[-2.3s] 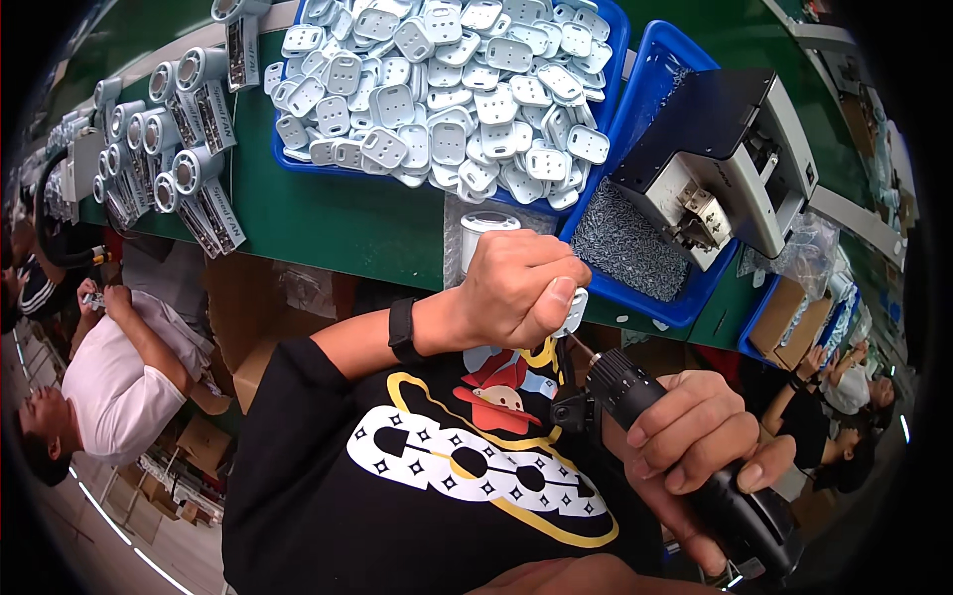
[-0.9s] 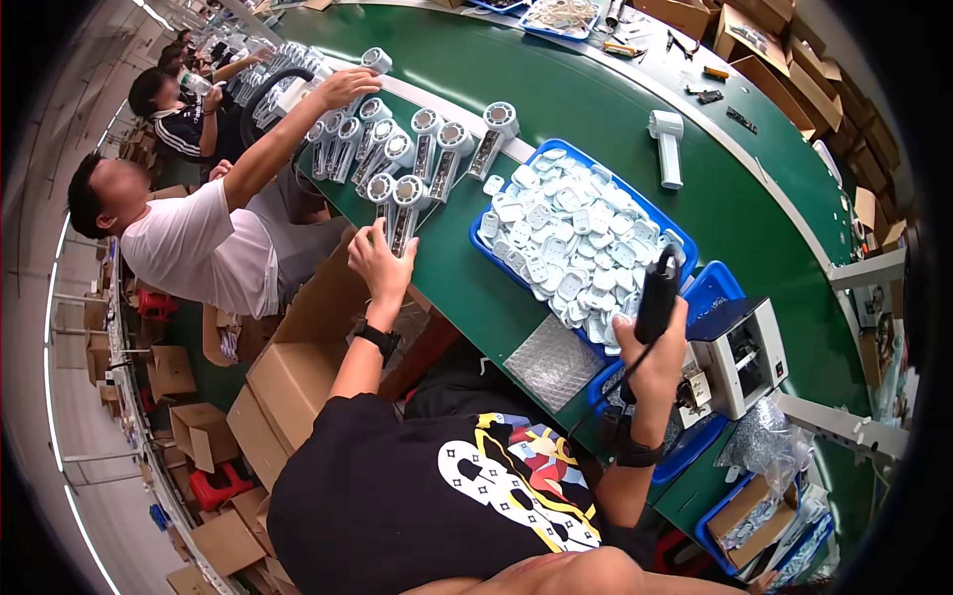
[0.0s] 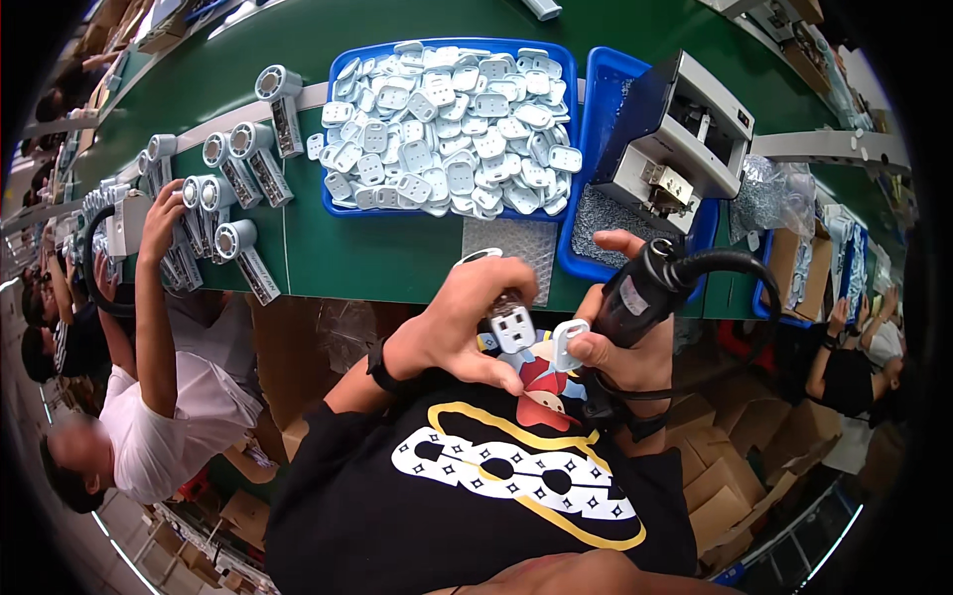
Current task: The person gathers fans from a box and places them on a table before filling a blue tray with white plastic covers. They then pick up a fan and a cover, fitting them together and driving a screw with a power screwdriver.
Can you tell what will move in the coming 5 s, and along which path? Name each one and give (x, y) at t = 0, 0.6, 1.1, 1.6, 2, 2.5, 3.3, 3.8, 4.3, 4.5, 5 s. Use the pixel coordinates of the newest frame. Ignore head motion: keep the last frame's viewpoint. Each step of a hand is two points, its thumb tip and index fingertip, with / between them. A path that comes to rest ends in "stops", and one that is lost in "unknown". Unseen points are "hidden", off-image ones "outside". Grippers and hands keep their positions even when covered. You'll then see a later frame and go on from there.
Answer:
black power screwdriver: (637, 302) (774, 223) (697, 299) (688, 266) (743, 181) (732, 188) (694, 290) (698, 289) (713, 288) (694, 282) (736, 218)
pale blue handheld fan: (496, 297) (542, 248) (535, 243) (541, 242) (548, 241) (545, 232) (540, 235) (543, 239) (447, 28) outside outside
white plastic cover: (567, 345) (566, 270) (570, 264) (575, 266) (585, 263) (580, 255) (577, 260) (583, 263) (533, 26) hidden hidden
left hand: (525, 373)/(512, 286) (579, 308)/(566, 250) (583, 304)/(567, 242) (586, 305)/(572, 240) (593, 301)/(579, 238) (592, 296)/(575, 234) (587, 300)/(572, 240) (596, 305)/(580, 240) (546, 58)/(521, 16) (493, 3)/outside (671, 183)/(649, 109)
right hand: (567, 341)/(605, 231) (758, 197)/(778, 175) (729, 387)/(785, 286) (719, 352)/(745, 248) (772, 185)/(774, 148) (768, 203)/(762, 159) (759, 367)/(784, 261) (727, 364)/(758, 277) (692, 276)/(720, 250) (665, 259)/(703, 242) (714, 189)/(731, 183)

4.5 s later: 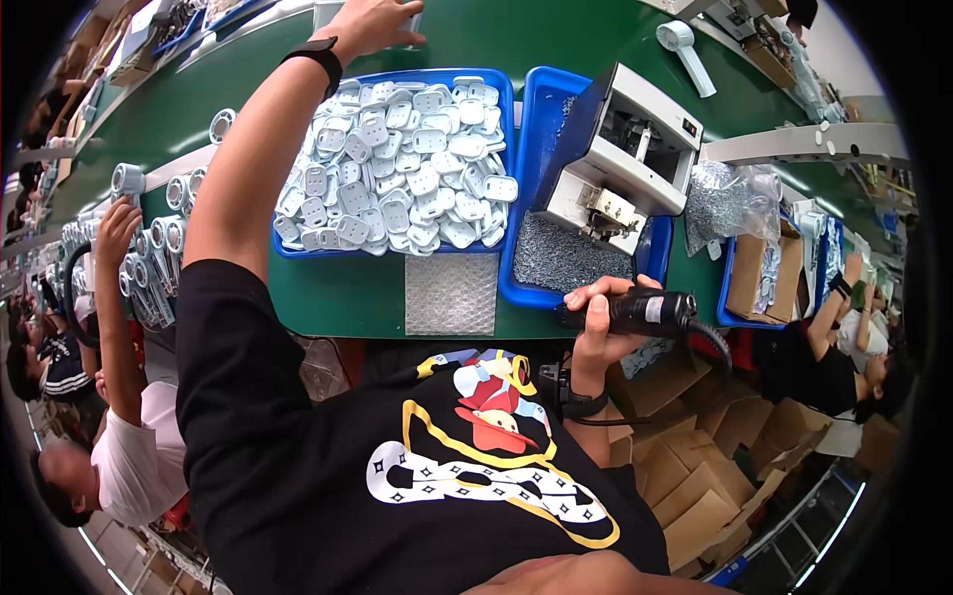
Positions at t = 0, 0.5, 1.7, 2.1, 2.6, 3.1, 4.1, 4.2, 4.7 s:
black power screwdriver: (633, 312) (682, 239) (418, 148) (451, 120) (475, 289) (535, 373) (618, 329) (609, 333) (536, 285)
pale blue handheld fan: (362, 18) (542, 48) stops
pale blue handheld fan: (209, 297) (209, 297) (209, 297) (209, 297) (209, 297) (331, 364) (470, 273) stops
white plastic cover: hidden hidden hidden (417, 170) (439, 336) (480, 417) (490, 285) stops
black and beige screw feeder machine: (621, 153) (631, 153) (619, 179) stops
left hand: (425, 36)/(422, 7) (603, 211)/(581, 134) (363, 347)/(370, 353) (369, 362)/(368, 364) (214, 342)/(200, 349) (316, 393)/(324, 351) (483, 263)/(493, 271) (481, 266)/(492, 273) (486, 271)/(487, 278)
right hand: (599, 291)/(643, 269) (655, 211)/(677, 202) (401, 178)/(427, 129) (406, 161)/(453, 113) (403, 334)/(474, 202) (468, 435)/(520, 296) (660, 399)/(703, 306) (651, 405)/(699, 302) (528, 366)/(593, 256)

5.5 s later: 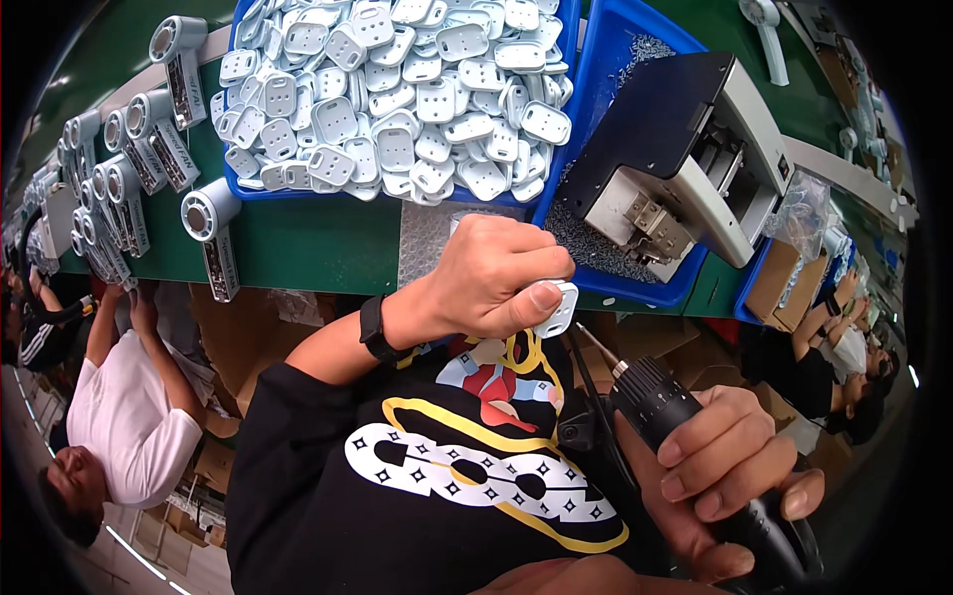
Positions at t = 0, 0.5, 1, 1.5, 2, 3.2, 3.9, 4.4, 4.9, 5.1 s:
black power screwdriver: (707, 464) (704, 477) (550, 233) (567, 185) (597, 368) (646, 508) (649, 502) (645, 482) (679, 473) (640, 493)
pale blue handheld fan: (518, 271) (505, 273) (647, 170) (793, 61) stops
pale blue handheld fan: (214, 238) (214, 238) (214, 238) (214, 238) (247, 386) (484, 290) (481, 295) (489, 289) (486, 295) (485, 287)
white plastic cover: hidden hidden hidden hidden (488, 387) (534, 344) (533, 346) (542, 343) (539, 349) (539, 341)
left hand: (564, 299)/(547, 285) (558, 315)/(543, 292) outside (157, 237)/(89, 231) (309, 426)/(229, 402) (534, 328)/(539, 314) (534, 327)/(537, 315) (545, 326)/(542, 316) stops
right hand: (738, 567)/(820, 488) outside/(790, 500) (492, 262)/(576, 198) (497, 217)/(568, 163) (501, 397)/(563, 277) outside/(732, 580) (661, 594)/(748, 566) (639, 566)/(721, 528) (701, 521)/(764, 484) (637, 580)/(718, 552)

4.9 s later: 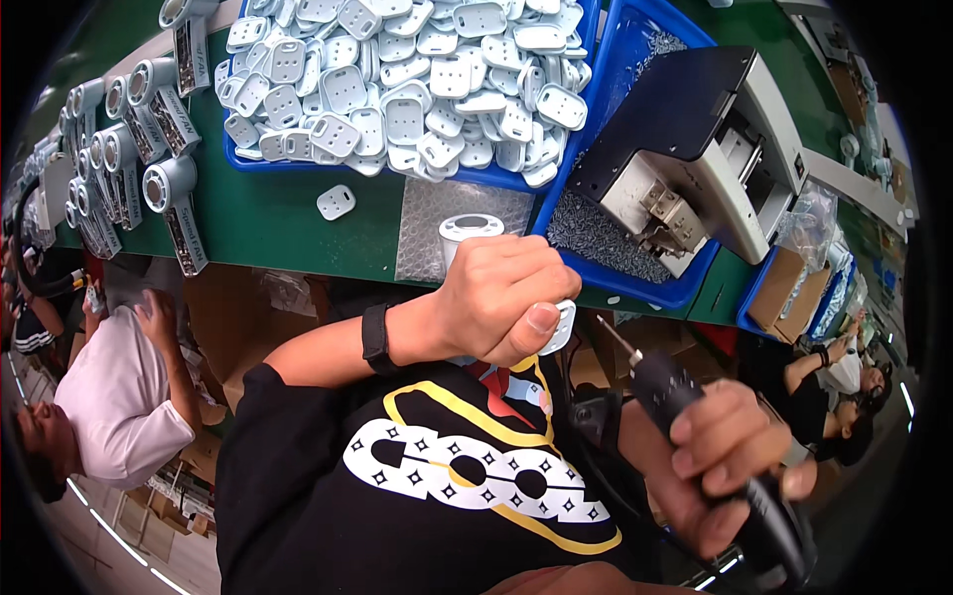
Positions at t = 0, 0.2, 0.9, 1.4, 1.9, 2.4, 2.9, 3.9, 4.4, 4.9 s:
black power screwdriver: (722, 461) (680, 485) (673, 573) (281, 246) (300, 268) (419, 325) (679, 320) (705, 455) (793, 397) (726, 459)
pale blue handheld fan: (500, 266) (500, 260) (441, 245) (572, 71) outside stops
pale blue handheld fan: (177, 213) (177, 213) (177, 213) (177, 213) (177, 213) (210, 328) (514, 278) (494, 250) (511, 255) (495, 254)
white plastic cover: (558, 327) (559, 318) (541, 355) hidden hidden hidden hidden hidden hidden hidden
white plastic cover: (335, 202) (335, 202) (335, 202) (353, 233) (377, 272) (409, 323) (529, 320) (556, 321) stops
left hand: (569, 300)/(561, 294) (564, 294)/(556, 289) (557, 337)/(503, 305) unknown
right hand: (748, 512)/(810, 467) (679, 584)/(767, 544) outside (294, 238)/(252, 203) (308, 250)/(262, 223) (331, 408)/(342, 268) (594, 359)/(656, 271) outside/(808, 508) (814, 482)/(863, 392) outside/(850, 501)

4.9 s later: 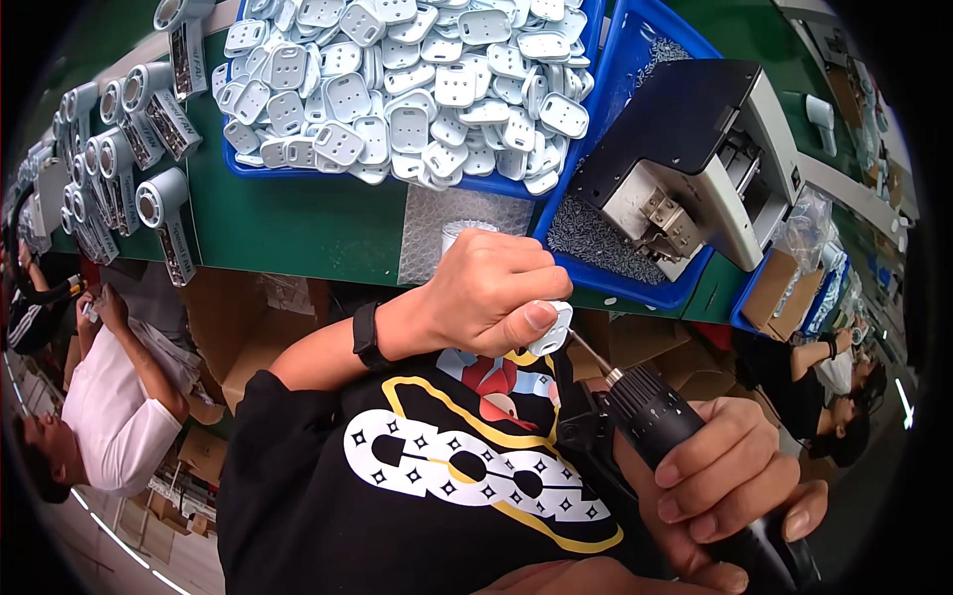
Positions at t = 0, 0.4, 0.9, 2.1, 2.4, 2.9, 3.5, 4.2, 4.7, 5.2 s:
black power screwdriver: (703, 473) (705, 484) (601, 206) (564, 359) (602, 402) (815, 391) (816, 322) (790, 392) (785, 423) (723, 496)
pale blue handheld fan: (500, 274) (496, 275) hidden (798, 48) stops
pale blue handheld fan: (168, 223) (168, 223) hidden (165, 302) (419, 366) (528, 272) (534, 258) (530, 266) (523, 277) (515, 270)
white plastic cover: hidden hidden hidden (434, 394) (469, 442) (572, 328) (588, 316) (576, 320) (570, 333) (567, 325)
left hand: (563, 311)/(539, 299) (567, 319)/(534, 309) outside (164, 351)/(129, 330) (423, 444)/(430, 355) (587, 318)/(585, 290) (597, 288)/(592, 282) (586, 294)/(584, 283) (577, 305)/(579, 295) (567, 301)/(573, 290)
right hand: (719, 592)/(810, 518) outside/(784, 512) (530, 236)/(617, 191) (434, 409)/(510, 234) (470, 447)/(534, 312) (810, 379)/(841, 347) (828, 309)/(846, 281) (807, 388)/(840, 354) (821, 392)/(853, 364) (718, 591)/(798, 529)

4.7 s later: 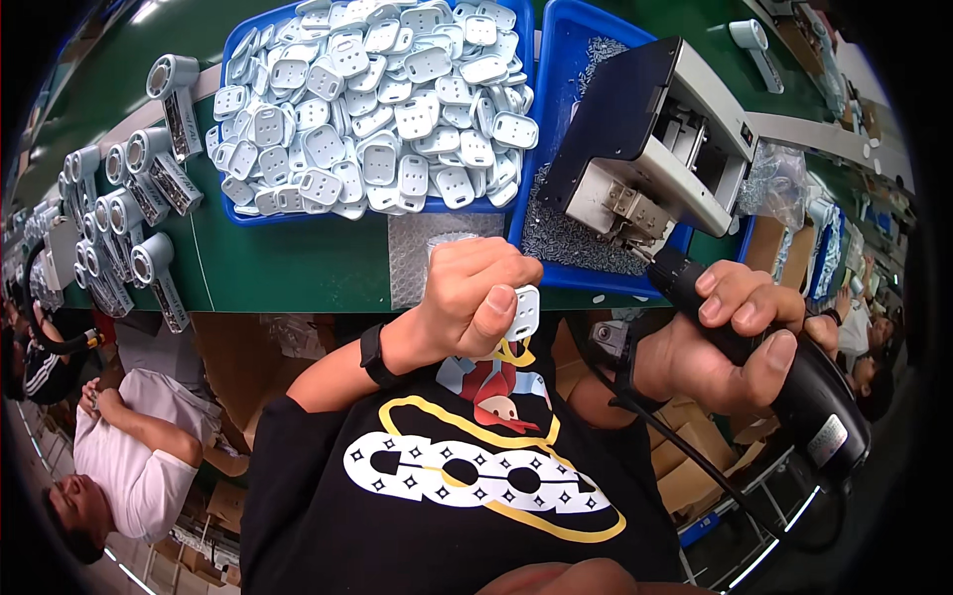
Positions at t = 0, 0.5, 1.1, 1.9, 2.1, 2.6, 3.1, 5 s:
black power screwdriver: (762, 357) (685, 439) (666, 395) (672, 377) (667, 361) (692, 508) (386, 69) (759, 298)
pale blue handheld fan: (481, 274) (470, 269) (473, 254) (470, 259) (464, 255) (371, 300) outside hidden
pale blue handheld fan: hidden (171, 268) (171, 268) (171, 268) (171, 268) (171, 268) hidden (479, 256)
white plastic cover: (523, 312) (519, 306) (525, 300) (525, 303) (523, 305) (477, 353) hidden hidden
left hand: (517, 283)/(530, 279) (508, 282)/(525, 276) (521, 277)/(530, 272) (513, 278)/(526, 273) (519, 279)/(527, 274) (477, 322)/(454, 304) outside (541, 343)/(527, 263)
right hand: (793, 313)/(828, 275) (704, 551)/(789, 465) (663, 522)/(758, 428) (692, 508)/(787, 397) (684, 497)/(778, 379) (728, 594)/(846, 465) (363, 103)/(411, 55) (765, 274)/(786, 238)

